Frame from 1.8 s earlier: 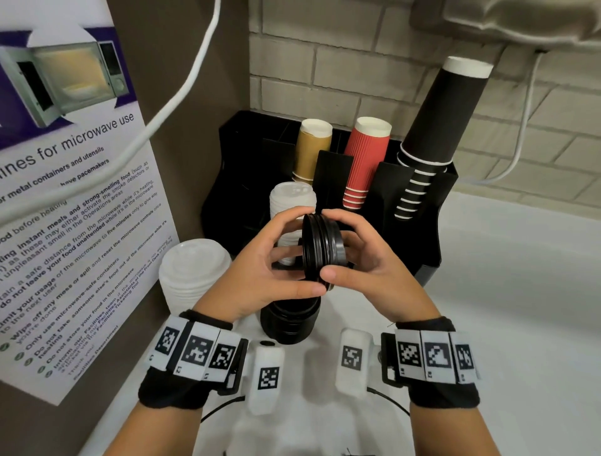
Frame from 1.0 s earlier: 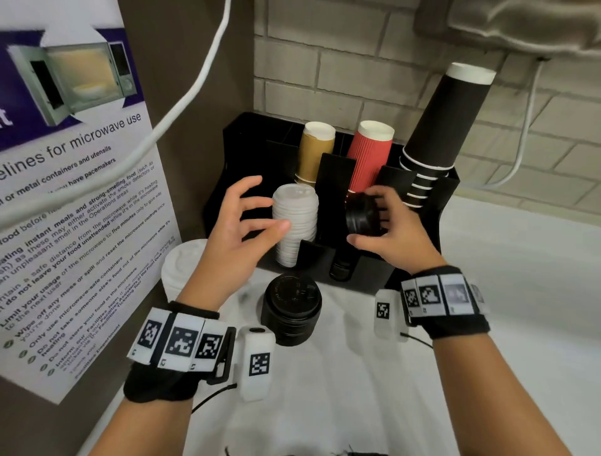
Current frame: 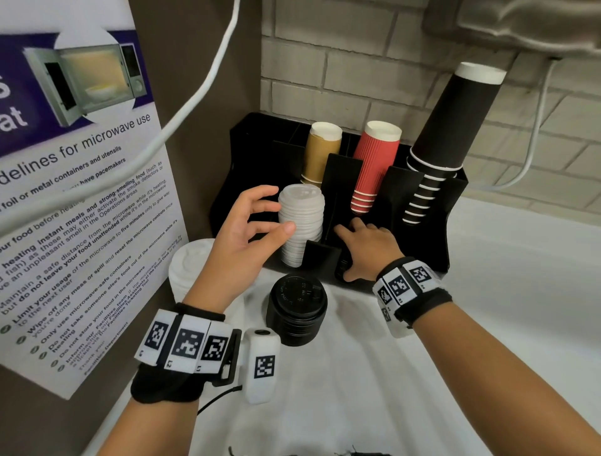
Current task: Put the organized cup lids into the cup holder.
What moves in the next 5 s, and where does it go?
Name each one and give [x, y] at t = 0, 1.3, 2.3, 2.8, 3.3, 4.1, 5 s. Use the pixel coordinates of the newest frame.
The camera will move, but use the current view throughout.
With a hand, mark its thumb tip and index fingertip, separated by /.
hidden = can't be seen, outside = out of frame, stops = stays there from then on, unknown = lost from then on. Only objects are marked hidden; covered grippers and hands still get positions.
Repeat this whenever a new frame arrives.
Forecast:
small stack of black lids: [299, 296] [327, 247] [365, 209] [349, 238] [344, 250] [355, 238] hidden
small stack of black lids: hidden [298, 302] [298, 302] [298, 302] [298, 302] [287, 305] [330, 249]
left hand: [293, 225]/[280, 186] [317, 277]/[306, 202] [303, 238]/[287, 194] [292, 233]/[290, 204] [290, 233]/[290, 205] [293, 232]/[289, 209] [333, 291]/[326, 214]
right hand: [343, 277]/[336, 227] [309, 270]/[322, 214] [347, 224]/[369, 181] [352, 267]/[337, 222] [345, 270]/[340, 221] [282, 336]/[277, 280] [318, 274]/[325, 218]

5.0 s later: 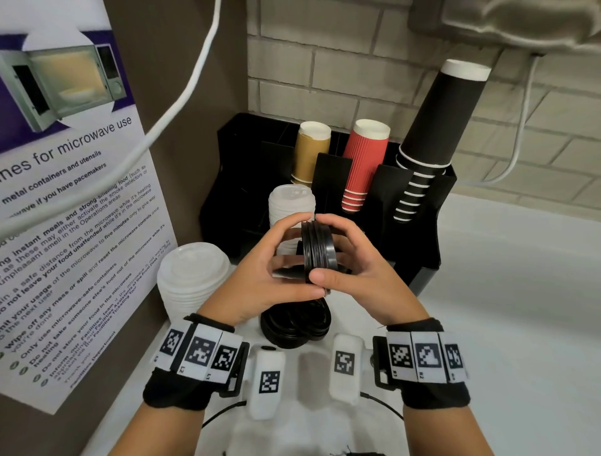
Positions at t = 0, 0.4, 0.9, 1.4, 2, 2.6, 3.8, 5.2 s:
small stack of black lids: [318, 251] [317, 249] [350, 212] [344, 225] [339, 235] [346, 232] [346, 232] hidden
small stack of black lids: [299, 317] [299, 317] [299, 317] [299, 317] [299, 317] [299, 317] [278, 313] [356, 215]
left hand: [325, 292]/[316, 214] [328, 294]/[317, 210] [301, 252]/[280, 194] [288, 230]/[283, 207] [283, 234]/[282, 208] [283, 232]/[283, 208] [279, 237]/[279, 211] [300, 259]/[289, 211]
right hand: [309, 276]/[315, 218] [312, 276]/[319, 222] [335, 222]/[354, 178] [342, 248]/[332, 204] [338, 264]/[329, 216] [297, 292]/[298, 258] [284, 343]/[261, 298] [342, 230]/[355, 186]

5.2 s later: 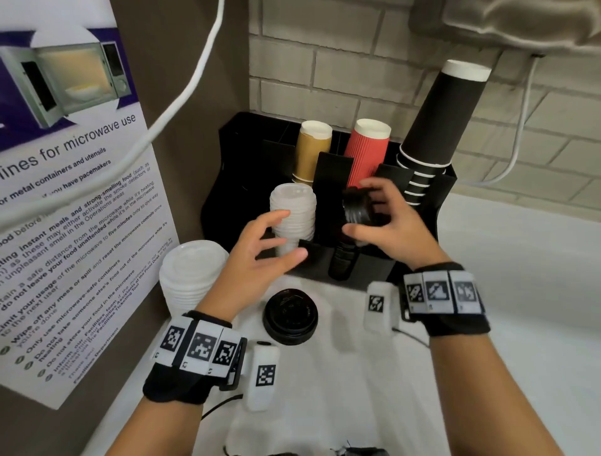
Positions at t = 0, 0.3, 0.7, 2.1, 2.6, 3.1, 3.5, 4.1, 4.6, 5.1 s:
small stack of black lids: [358, 212] [348, 217] [343, 230] [353, 219] [353, 219] hidden hidden hidden hidden hidden
small stack of black lids: [290, 312] [290, 312] [290, 312] [305, 266] [317, 246] [337, 213] [347, 215] [344, 223] [353, 221] [353, 221]
small stack of black lids: hidden hidden hidden [292, 314] [292, 314] [292, 314] [292, 314] [292, 314] [288, 318] [311, 267]
left hand: [302, 256]/[291, 209] [297, 242]/[296, 216] [295, 245]/[295, 221] [304, 247]/[293, 218] [319, 287]/[309, 212] [313, 263]/[289, 199] [297, 240]/[290, 207] [297, 242]/[292, 211] [293, 242]/[288, 210] [288, 230]/[281, 202]
right hand: [343, 228]/[357, 185] [348, 241]/[336, 198] [342, 262]/[331, 207] [294, 298]/[289, 242] [315, 274]/[311, 219] [325, 233]/[337, 184] [351, 235]/[331, 198] [340, 254]/[335, 201] [297, 350]/[270, 295] [306, 299]/[296, 247]

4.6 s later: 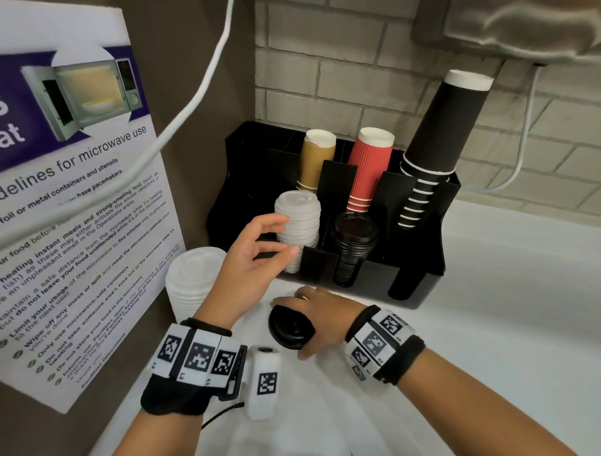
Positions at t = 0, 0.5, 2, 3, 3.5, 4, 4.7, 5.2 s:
small stack of black lids: [291, 325] [313, 275] [354, 228] stops
tall stack of large white lids: [193, 281] [193, 281] [308, 301] [316, 307] [325, 308] stops
small stack of white lids: hidden hidden hidden [329, 269] [330, 245] [336, 255] [398, 217] [399, 251]
left hand: [296, 250]/[292, 218] [291, 238]/[284, 210] [326, 310]/[331, 253] [309, 306]/[291, 234] [341, 291]/[314, 213] [342, 293]/[325, 215] [319, 276]/[299, 209] [305, 257]/[291, 226]
right hand: [300, 358]/[274, 302] [309, 306]/[299, 254] [346, 248]/[351, 202] [314, 293]/[330, 243] [318, 266]/[331, 208] [327, 284]/[337, 217] [378, 238]/[407, 186] [404, 281]/[403, 227]

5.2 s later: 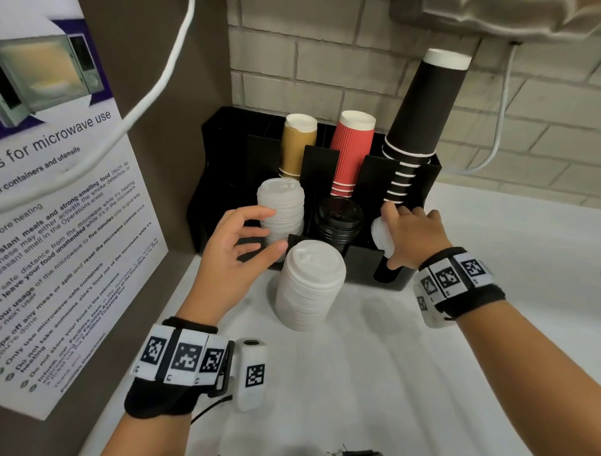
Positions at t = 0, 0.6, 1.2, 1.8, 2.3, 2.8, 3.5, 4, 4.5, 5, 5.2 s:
small stack of white lids: [383, 235] [380, 268] [386, 261] hidden hidden hidden hidden hidden hidden hidden hidden
small stack of white lids: [315, 263] [315, 263] [310, 262] [329, 237] [337, 246] [349, 228] [379, 250] [385, 259] [389, 253] stops
small stack of white lids: hidden hidden hidden hidden hidden hidden [315, 268] [315, 268] [308, 268] [321, 240] [318, 239]
left hand: [289, 245]/[274, 213] [287, 240]/[279, 215] [278, 242]/[274, 217] [323, 279]/[298, 211] [337, 290]/[317, 202] [333, 274]/[308, 196] [287, 230]/[280, 207] [273, 232]/[273, 208] [272, 238]/[272, 215] [327, 285]/[305, 211] [323, 283]/[305, 210]
right hand: [389, 264]/[387, 211] [379, 285]/[374, 248] [293, 291]/[312, 246] [309, 260]/[331, 216] [327, 256]/[327, 202] [332, 254]/[344, 197] [383, 277]/[376, 239] [381, 246]/[371, 221] [292, 299]/[305, 252] [303, 256]/[317, 209] [309, 256]/[315, 203]

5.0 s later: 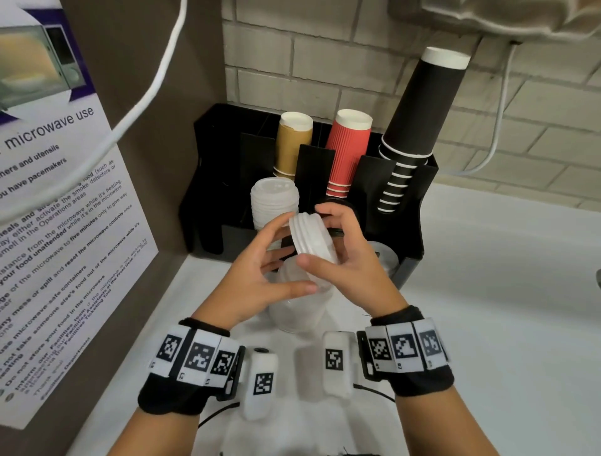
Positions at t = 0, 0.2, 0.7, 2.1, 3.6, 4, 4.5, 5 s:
small stack of white lids: [314, 244] [311, 243] [315, 244] [375, 249] hidden hidden [383, 264] hidden
small stack of white lids: hidden hidden hidden [305, 278] [310, 242] [318, 236] [385, 224] [376, 245]
left hand: [319, 290]/[299, 213] [315, 287]/[299, 211] [321, 287]/[302, 206] [269, 239]/[266, 209] [323, 289]/[303, 206] [322, 284]/[301, 200] [282, 238]/[280, 211] [274, 235]/[274, 213]
right hand: [295, 259]/[311, 211] [301, 260]/[309, 205] [304, 270]/[312, 210] [383, 242]/[379, 243] [304, 270]/[306, 211] [302, 261]/[315, 206] [375, 248]/[379, 203] [376, 277]/[369, 232]

